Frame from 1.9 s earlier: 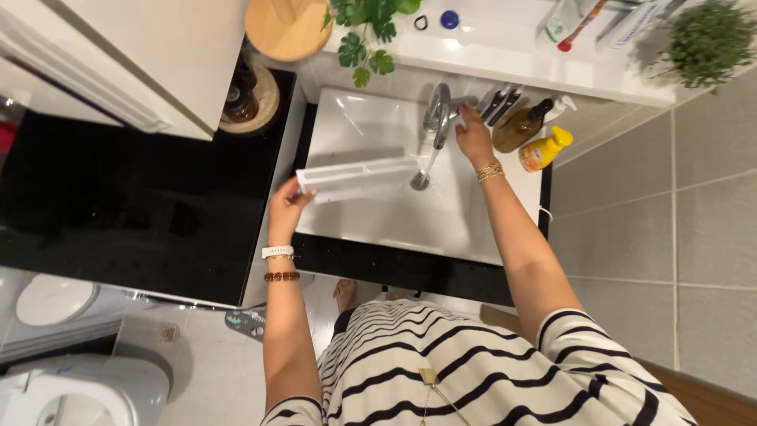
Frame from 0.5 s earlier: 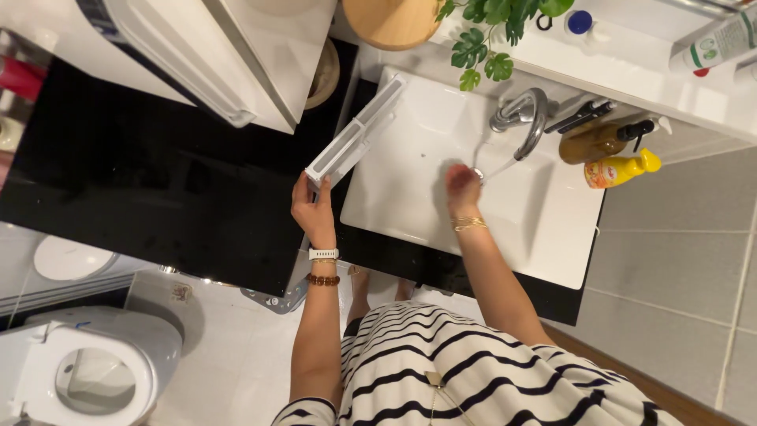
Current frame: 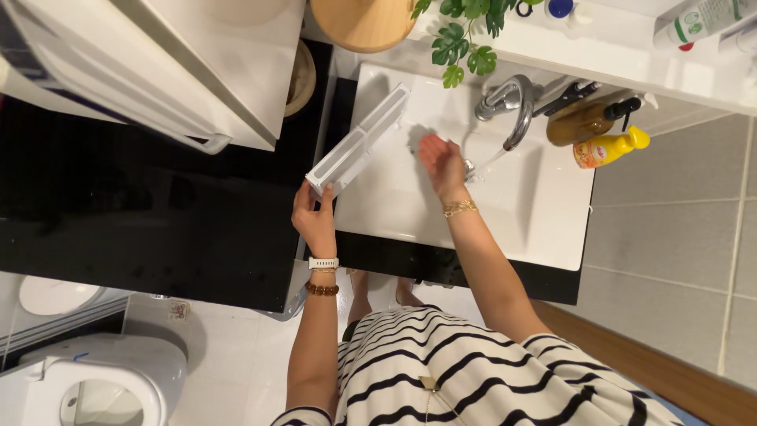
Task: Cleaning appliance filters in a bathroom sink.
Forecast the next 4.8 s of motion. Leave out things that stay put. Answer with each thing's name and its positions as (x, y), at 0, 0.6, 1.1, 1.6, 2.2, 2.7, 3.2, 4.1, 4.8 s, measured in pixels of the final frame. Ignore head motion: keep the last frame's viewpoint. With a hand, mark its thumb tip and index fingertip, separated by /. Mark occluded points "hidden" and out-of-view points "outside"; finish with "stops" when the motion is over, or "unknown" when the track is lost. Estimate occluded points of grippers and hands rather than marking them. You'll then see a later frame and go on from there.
white mesh lint filter: (358, 141) (378, 140) (392, 144) (389, 151) (406, 180) (425, 217) (439, 223) outside hidden
left hand: (329, 185)/(309, 178) (343, 185)/(326, 176) (350, 186)/(334, 174) (347, 190)/(340, 188) (355, 211)/(340, 205) (364, 230)/(360, 224) (336, 249)/(283, 234) (67, 375)/(13, 382) outside
right hand: (450, 144)/(433, 138) (484, 144)/(478, 154) (480, 147)/(467, 141) (519, 127)/(539, 90) (505, 170)/(498, 165) (479, 185)/(483, 160) (500, 208)/(511, 203) (164, 288)/(183, 277) outside

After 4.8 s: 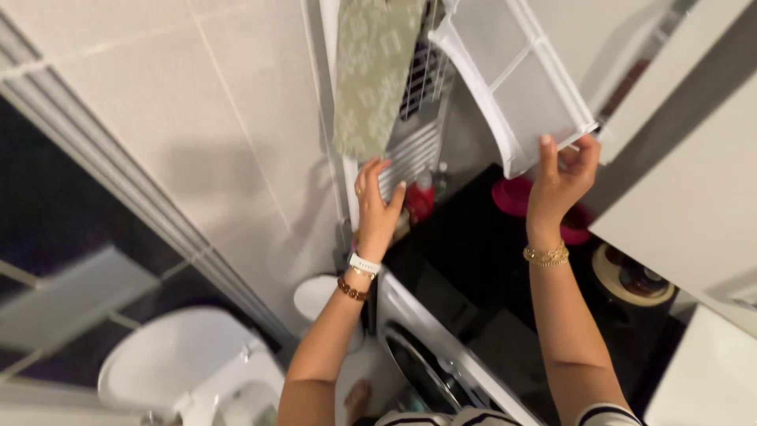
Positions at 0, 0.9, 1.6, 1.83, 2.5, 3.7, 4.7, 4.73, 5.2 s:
white mesh lint filter: (515, 73) outside outside outside outside outside hidden hidden hidden
green patterned fringed towel: (373, 73) (367, 54) (367, 49) (366, 49) (369, 48) outside (478, 295) (480, 311) outside
left hand: (403, 185)/(387, 162) (430, 28)/outside (431, 30)/outside (431, 31)/outside (431, 34)/outside (360, 47)/(353, 9) (463, 257)/(481, 264) (479, 274)/(497, 280) outside
right hand: (548, 136)/(568, 134) outside outside outside outside (417, 56)/(386, 50) (604, 277)/(601, 278) (603, 285)/(601, 287) outside/(593, 407)

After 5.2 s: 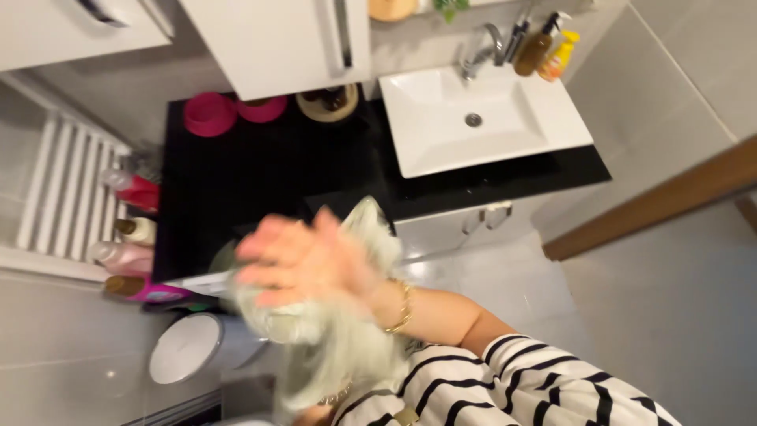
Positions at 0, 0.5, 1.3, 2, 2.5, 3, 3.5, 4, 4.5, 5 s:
green patterned fringed towel: (331, 325) (348, 334) (363, 309) (334, 332) (312, 342) (328, 330) (352, 325) (303, 334) (101, 305) outside
left hand: (340, 234)/(352, 222) (339, 282)/(347, 268) (338, 345)/(339, 312) (306, 363)/(306, 322) (269, 375)/(249, 356) (316, 332)/(307, 314) (267, 363)/(254, 336) (248, 345)/(247, 335) (165, 323)/(144, 302) outside
right hand: (299, 258)/(267, 245) (349, 343)/(308, 297) (376, 287)/(363, 254) (379, 350)/(339, 293) (342, 288)/(329, 293) (332, 311)/(320, 306) (397, 268)/(388, 231) (325, 329)/(311, 308) (12, 254)/outside unknown

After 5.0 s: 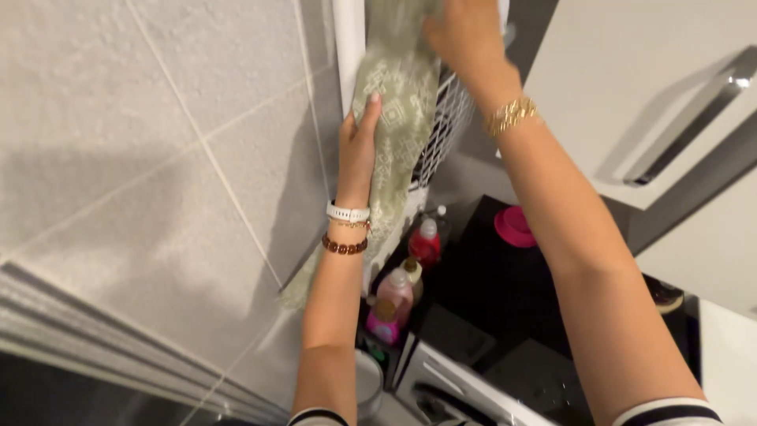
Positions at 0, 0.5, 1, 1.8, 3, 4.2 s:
green patterned fringed towel: (396, 130) (392, 164) (389, 145) (412, 142) hidden hidden
left hand: (376, 102)/(384, 96) (379, 80)/(367, 69) (408, 58)/(404, 44) (553, 246)/(568, 228) outside unknown

